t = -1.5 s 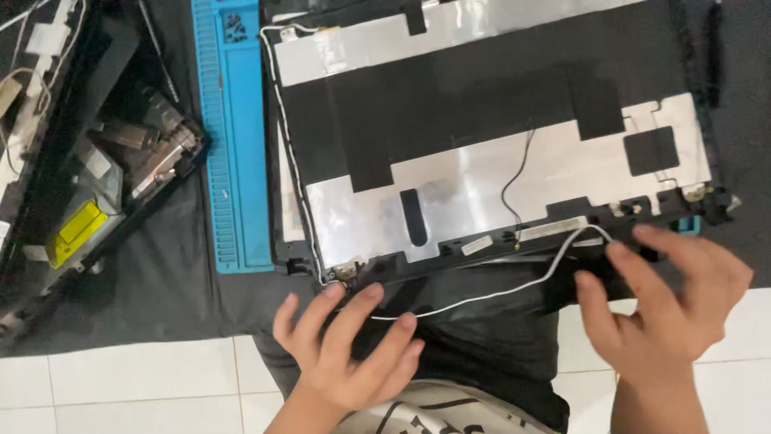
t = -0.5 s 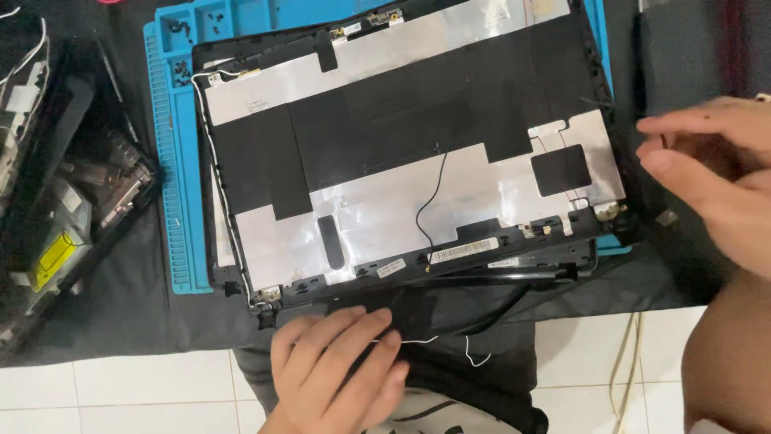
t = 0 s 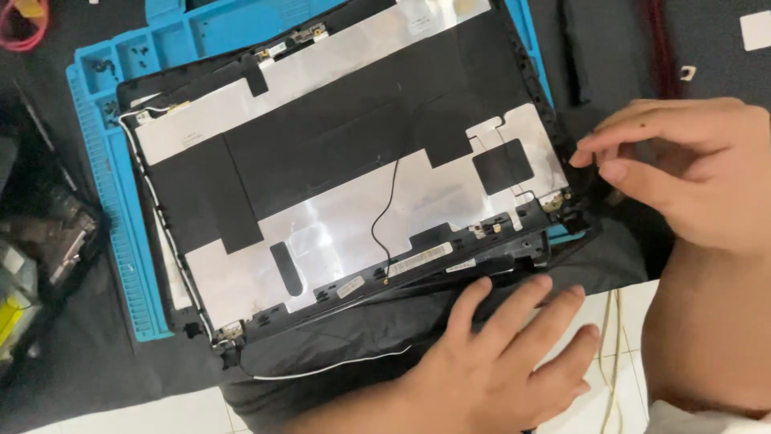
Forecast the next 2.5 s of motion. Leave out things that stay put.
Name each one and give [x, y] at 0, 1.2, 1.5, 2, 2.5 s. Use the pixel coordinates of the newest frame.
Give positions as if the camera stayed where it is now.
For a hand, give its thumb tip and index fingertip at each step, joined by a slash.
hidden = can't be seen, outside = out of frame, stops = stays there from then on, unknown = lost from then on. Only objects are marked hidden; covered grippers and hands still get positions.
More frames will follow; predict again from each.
thin black antenna wire: [378, 219] [585, 207] [567, 162] [550, 129] [552, 130]
right hand: [604, 166]/[591, 144] [631, 127]/[637, 111] outside outside outside

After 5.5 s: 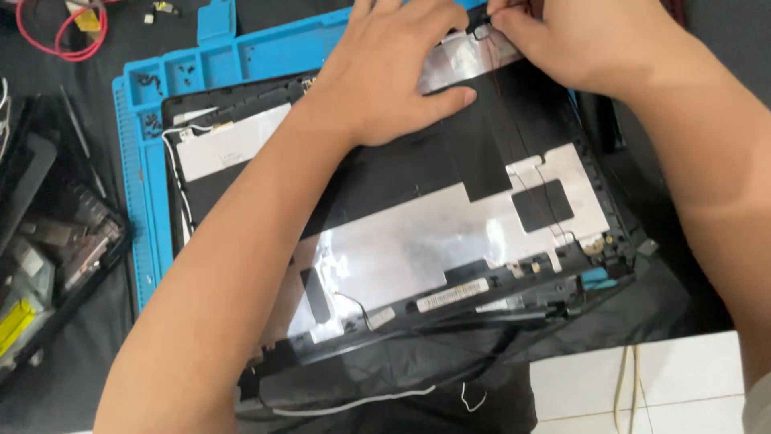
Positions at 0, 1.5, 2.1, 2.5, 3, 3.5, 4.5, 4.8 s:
thin black antenna wire: [602, 157] [581, 137] [589, 135] [595, 131] [598, 136] stops
left hand: [463, 102]/[457, 31] [464, 96]/[452, 16] [468, 100]/[460, 15] [469, 94]/[464, 8] [462, 94]/[458, 10] [459, 84]/outside [474, 101]/[458, 23] [475, 101]/[459, 23]
right hand: [496, 17]/[502, 13] [493, 30]/[488, 15] outside [504, 0]/outside outside [498, 11]/outside [494, 25]/[498, 18] [490, 33]/[496, 26]

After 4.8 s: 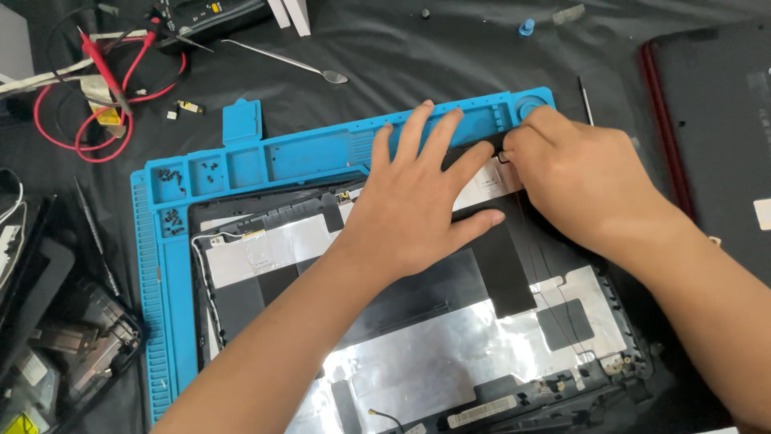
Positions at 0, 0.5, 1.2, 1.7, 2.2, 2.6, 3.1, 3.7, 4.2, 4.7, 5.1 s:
left hand: [498, 220]/[484, 149] [498, 228]/[494, 147] [495, 229]/[485, 149] [495, 228]/[490, 151] [497, 229]/[491, 154] [497, 228]/[487, 155] [497, 230]/[485, 157] [503, 234]/[481, 155] stops
right hand: [512, 159]/[517, 155] [552, 153]/[546, 124] [526, 156]/[521, 146] [518, 172]/[511, 162] [513, 174]/[513, 160] [517, 160]/[514, 147] [518, 169]/[514, 159] [511, 164]/[507, 157] [518, 143]/[521, 132] [521, 132]/[526, 125] [519, 132]/[526, 123]

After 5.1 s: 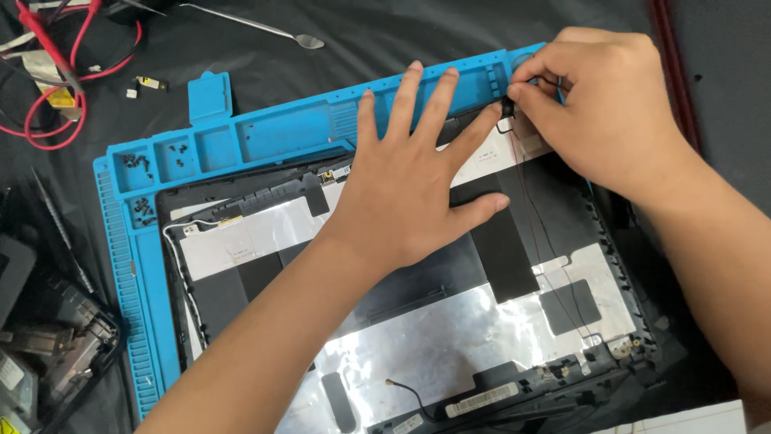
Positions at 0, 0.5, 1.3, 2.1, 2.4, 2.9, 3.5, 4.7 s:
thin black antenna wire: [629, 247] [640, 243] [666, 242] [665, 235] [665, 235] [657, 233] [660, 235] [673, 242]
left hand: [503, 201]/[495, 107] [508, 207]/[499, 114] [529, 206]/[499, 117] [528, 203]/[514, 104] [527, 205]/[515, 105] [526, 198]/[539, 100] [530, 202]/[538, 102] [533, 200]/[530, 99]
right hand: [518, 87]/[525, 76] [549, 92]/[547, 81] [553, 108]/[542, 100] [556, 108]/[546, 98] [562, 109]/[549, 98] [568, 95]/[554, 85] [575, 99]/[568, 89] [585, 114]/[577, 106]

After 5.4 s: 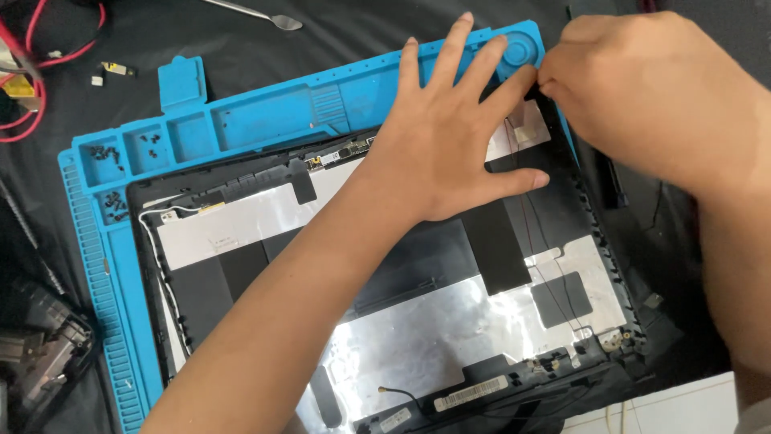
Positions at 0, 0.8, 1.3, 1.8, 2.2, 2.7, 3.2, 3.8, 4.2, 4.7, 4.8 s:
thin black antenna wire: [658, 211] [670, 214] [674, 215] [672, 215] [678, 223] [681, 224] [685, 227] [686, 257] [681, 233] stops
left hand: [540, 181]/[530, 68] [547, 178]/[547, 68] [545, 181]/[545, 69] [545, 179]/[544, 67] [545, 182]/[544, 71] [546, 183]/[540, 68] [547, 178]/[552, 71] [548, 180]/[548, 72] stops
right hand: [564, 93]/[568, 89] [570, 80]/[576, 73] [565, 73]/[572, 55] [580, 93]/[574, 65] [588, 68]/[584, 65] [580, 63]/[579, 63] [576, 72]/[581, 62] [562, 85]/[583, 83] [576, 80]/[572, 67] [569, 82]/[582, 72] [565, 83]/[576, 76]

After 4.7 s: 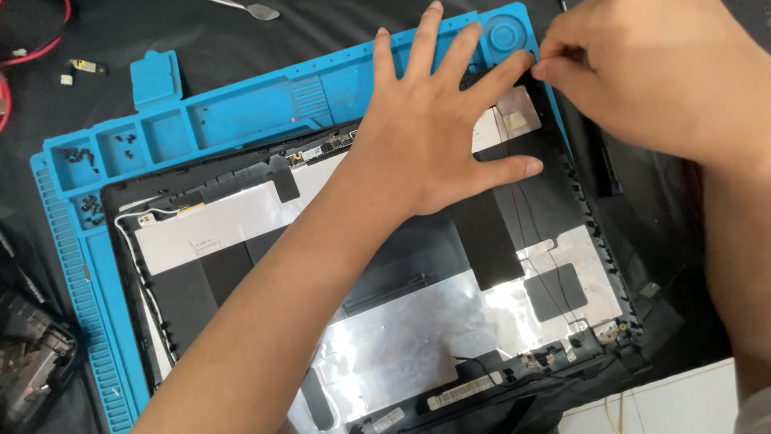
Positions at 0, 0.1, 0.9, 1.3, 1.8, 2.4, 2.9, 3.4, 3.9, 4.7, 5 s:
thin black antenna wire: [663, 217] [664, 218] [671, 229] [665, 216] [672, 221] [675, 223] [674, 226] [673, 224] [673, 223] [670, 235] [670, 235]
left hand: [531, 172]/[523, 56] [532, 173]/[524, 53] [535, 172]/[520, 51] [530, 173]/[526, 54] [532, 174]/[523, 55] [532, 159]/[531, 52] [523, 155]/[534, 83] [523, 153]/[532, 82] [523, 155]/[537, 93] [520, 159]/[537, 100] [525, 161]/[542, 99]
right hand: [551, 66]/[563, 56] [546, 67]/[557, 59] [539, 61]/[539, 65] [557, 79]/[554, 68] [549, 89]/[548, 78] [584, 74]/[575, 76] [571, 84]/[572, 76] [583, 88]/[573, 85] [580, 99]/[574, 97] [575, 123]/[573, 117] [587, 116]/[581, 113]

